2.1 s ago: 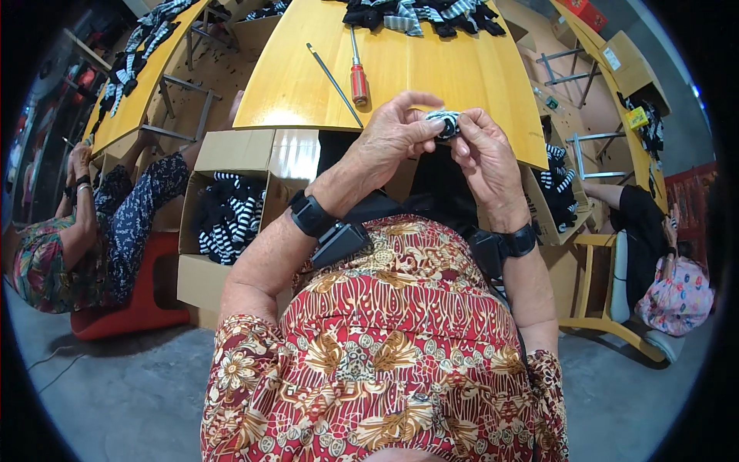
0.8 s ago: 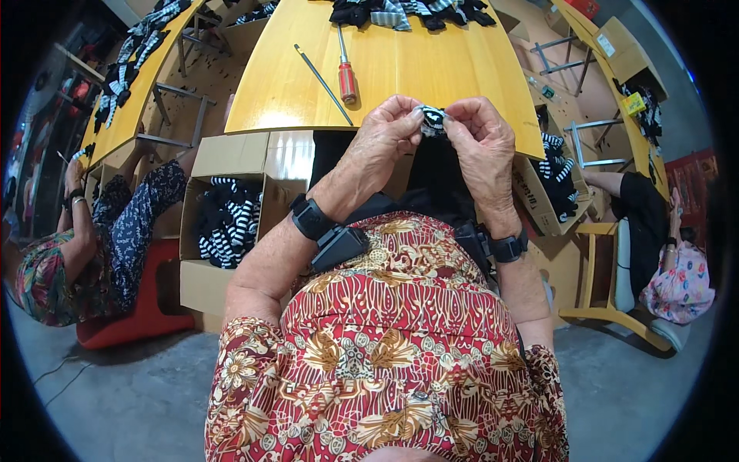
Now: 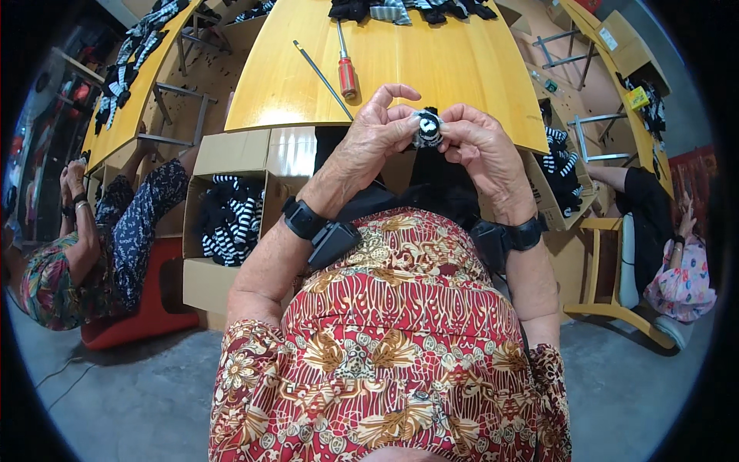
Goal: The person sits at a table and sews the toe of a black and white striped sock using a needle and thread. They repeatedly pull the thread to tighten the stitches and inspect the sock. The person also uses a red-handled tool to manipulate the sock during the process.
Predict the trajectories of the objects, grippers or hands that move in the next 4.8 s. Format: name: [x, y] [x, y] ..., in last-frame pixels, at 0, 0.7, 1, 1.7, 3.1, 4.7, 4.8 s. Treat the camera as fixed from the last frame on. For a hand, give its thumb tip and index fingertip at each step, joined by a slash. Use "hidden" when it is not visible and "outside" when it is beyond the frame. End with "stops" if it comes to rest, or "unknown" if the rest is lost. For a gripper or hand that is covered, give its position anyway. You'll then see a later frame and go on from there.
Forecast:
left hand: [421, 118]/[416, 97] [419, 122]/[420, 94] [424, 128]/[420, 112] [413, 115]/[408, 114] [420, 116]/[417, 115] [414, 118]/[410, 119] [413, 117]/[410, 119]

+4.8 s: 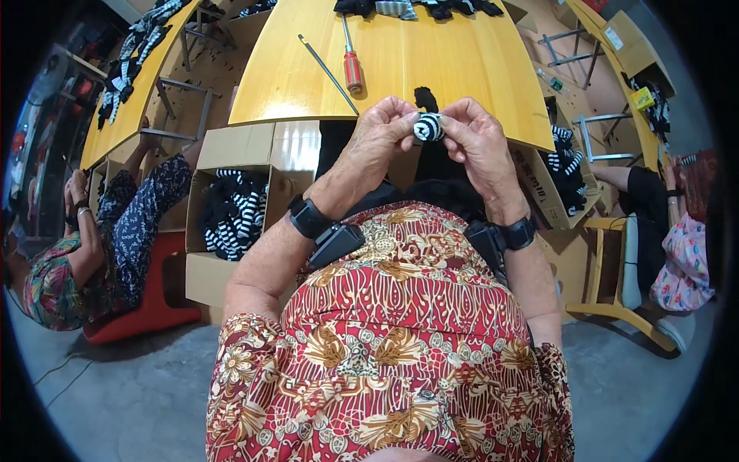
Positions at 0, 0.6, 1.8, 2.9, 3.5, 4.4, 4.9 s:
black and white striped sock: [427, 124] [422, 129] [429, 126] [431, 112] [427, 118] [428, 108] [414, 117]
left hand: [419, 111]/[416, 113] [420, 113]/[417, 111] [418, 114]/[418, 103] [412, 106]/[413, 100] [409, 107]/[407, 105] [407, 109]/[407, 94] [408, 101]/[406, 96]

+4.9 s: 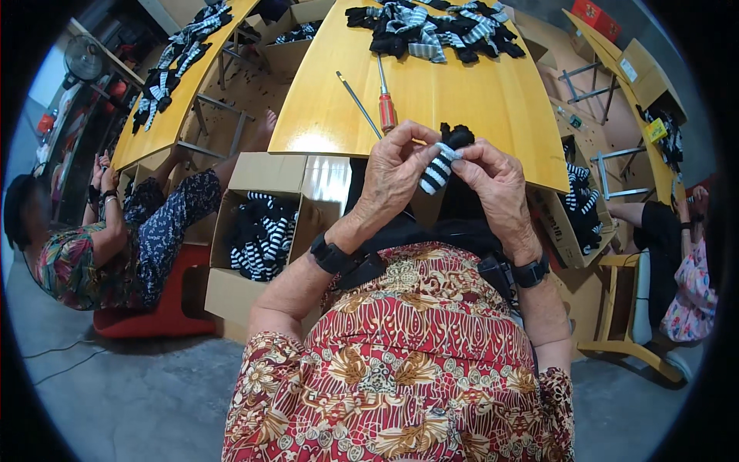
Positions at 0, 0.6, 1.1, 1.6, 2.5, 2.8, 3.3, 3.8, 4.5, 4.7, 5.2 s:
black and white striped sock: [441, 163] [461, 167] [446, 161] [448, 173] [450, 165] [474, 223] [477, 220] [442, 114] [455, 125] [448, 127] [472, 133]
left hand: [436, 148]/[435, 143] [443, 156]/[443, 152] [436, 143]/[433, 141] [440, 152]/[438, 149] [441, 144]/[441, 128] [467, 251]/[492, 177] [480, 210]/[477, 116] [403, 120]/[409, 81] [420, 127]/[420, 96] [426, 124]/[425, 94] [445, 149]/[435, 106]
right hand: [457, 165]/[456, 161] [466, 145]/[464, 147] [470, 151]/[467, 152] [460, 148]/[458, 153] [443, 130]/[439, 135] [444, 165]/[440, 162] [452, 154]/[448, 155] [462, 152]/[462, 143] [433, 166]/[436, 159] [430, 180]/[436, 168] [482, 135]/[482, 118]

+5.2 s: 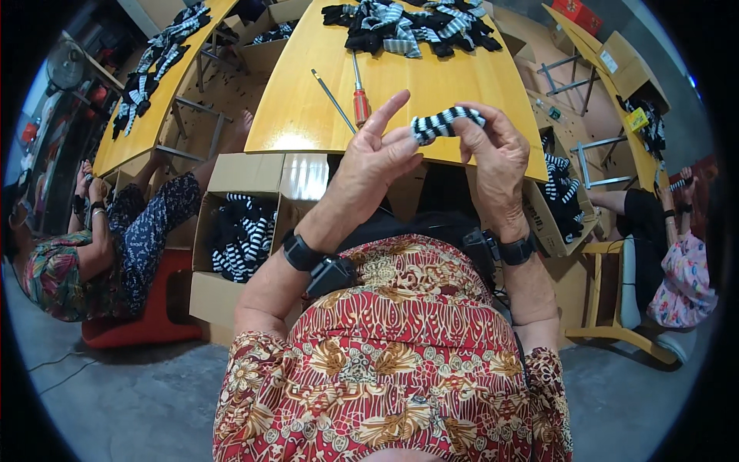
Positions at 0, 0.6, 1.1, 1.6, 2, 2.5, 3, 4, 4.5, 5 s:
black and white striped sock: [445, 122] [412, 164] [434, 158] [432, 171] [417, 174] [431, 175] [394, 144] [335, 147] [316, 137] [303, 114]
red-handled screwdriver: [359, 91] [359, 91] [359, 91] [359, 91] [359, 91] [359, 91] [359, 91] [359, 91] [383, 93] [415, 181]
left hand: [418, 139]/[407, 98] [410, 145]/[409, 109] [428, 187]/[407, 93] [426, 158]/[430, 113] [413, 142]/[403, 96] [415, 209]/[389, 95] [375, 133]/[381, 94] [308, 118]/[325, 115] [291, 114]/[302, 115] [273, 103]/[299, 95]
right hand: [455, 124]/[455, 108] [424, 143]/[420, 140] [421, 145]/[427, 143] [423, 130]/[409, 128] [401, 125]/[396, 125] [385, 130]/[378, 117] [406, 142]/[393, 130] [381, 167]/[380, 166] [385, 102]/[392, 99] [446, 223]/[434, 178]

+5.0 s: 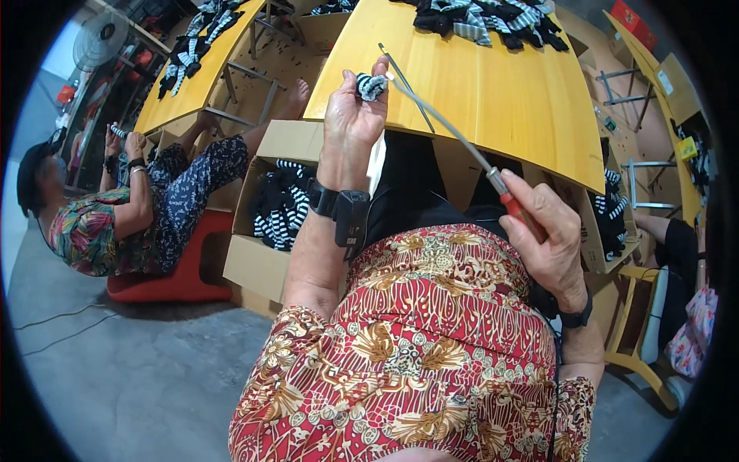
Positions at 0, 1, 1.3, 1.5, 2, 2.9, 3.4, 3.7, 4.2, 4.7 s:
black and white striped sock: [371, 87] [400, 88] [404, 81] [403, 74] [414, 58] [437, 16] [430, 54] [438, 58] [461, 78] [476, 80]
red-handled screwdriver: [491, 173] [484, 174] [489, 162] [493, 167] [498, 157] [509, 133] [505, 152] [505, 147] [520, 150] [526, 167]
left hand: [340, 72]/[368, 66] [370, 57]/[385, 58] [372, 52]/[393, 52] [370, 43]/[395, 43] [371, 24]/[417, 16] [475, 18]/[510, 16] [346, 3]/outside outside outside [466, 22]/[498, 18]
right hand: [512, 221]/[509, 174] [505, 215]/[501, 170] [508, 207]/[505, 163] [512, 211]/[508, 166] [516, 202]/[516, 160] [517, 170]/[523, 128] [516, 196]/[523, 158] [516, 188]/[520, 151] [534, 193]/[535, 154] [524, 186]/[533, 150]

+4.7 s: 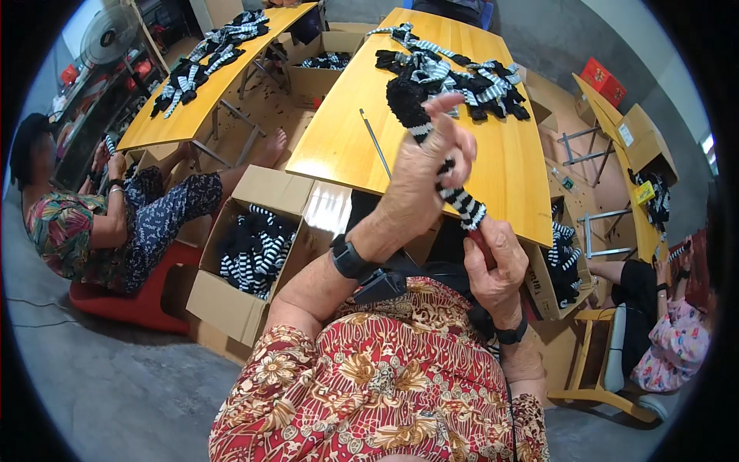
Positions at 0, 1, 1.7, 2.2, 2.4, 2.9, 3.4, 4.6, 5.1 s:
black and white striped sock: [436, 156] [443, 151] [420, 137] [448, 149] [459, 143] [450, 168] [468, 176] [465, 181] [460, 182]
red-handled screwdriver: [472, 225] [477, 223] [466, 209] [475, 215] [492, 212] [490, 238] [497, 246] [492, 253] [488, 257]
left hand: [436, 110]/[462, 103] [413, 102]/[444, 100] [380, 86]/[410, 86] [420, 113]/[434, 111] [399, 109]/[408, 86] [406, 126]/[406, 109] [429, 141]/[429, 131] [445, 155]/[442, 105] [426, 144]/[429, 135]
right hand: [471, 241]/[479, 211] [476, 236]/[483, 208] [476, 242]/[480, 213] [478, 236]/[483, 209] [495, 236]/[504, 208] [505, 262]/[494, 238] [499, 266]/[501, 235] [488, 273]/[503, 245] [494, 279]/[495, 246]

